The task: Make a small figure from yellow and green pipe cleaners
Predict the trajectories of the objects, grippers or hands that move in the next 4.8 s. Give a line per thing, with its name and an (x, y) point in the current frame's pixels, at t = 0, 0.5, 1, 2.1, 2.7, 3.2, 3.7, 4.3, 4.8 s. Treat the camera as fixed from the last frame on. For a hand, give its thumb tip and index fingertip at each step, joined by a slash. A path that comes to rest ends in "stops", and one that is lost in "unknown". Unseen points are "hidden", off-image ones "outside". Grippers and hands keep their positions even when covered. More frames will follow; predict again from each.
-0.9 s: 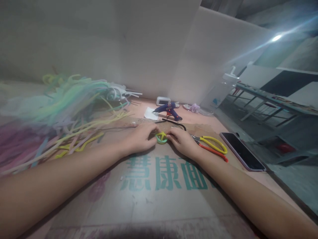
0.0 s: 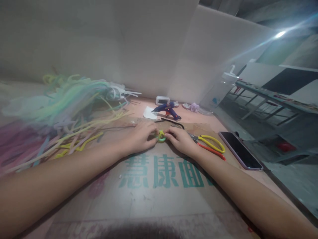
left hand: (155, 139)/(158, 135) (155, 129)/(156, 130) (158, 135)/(160, 125) (159, 136)/(160, 126) (160, 137)/(160, 128) (160, 139)/(162, 129) (159, 137)/(158, 128) (161, 138)/(161, 135) (161, 138)/(161, 133)

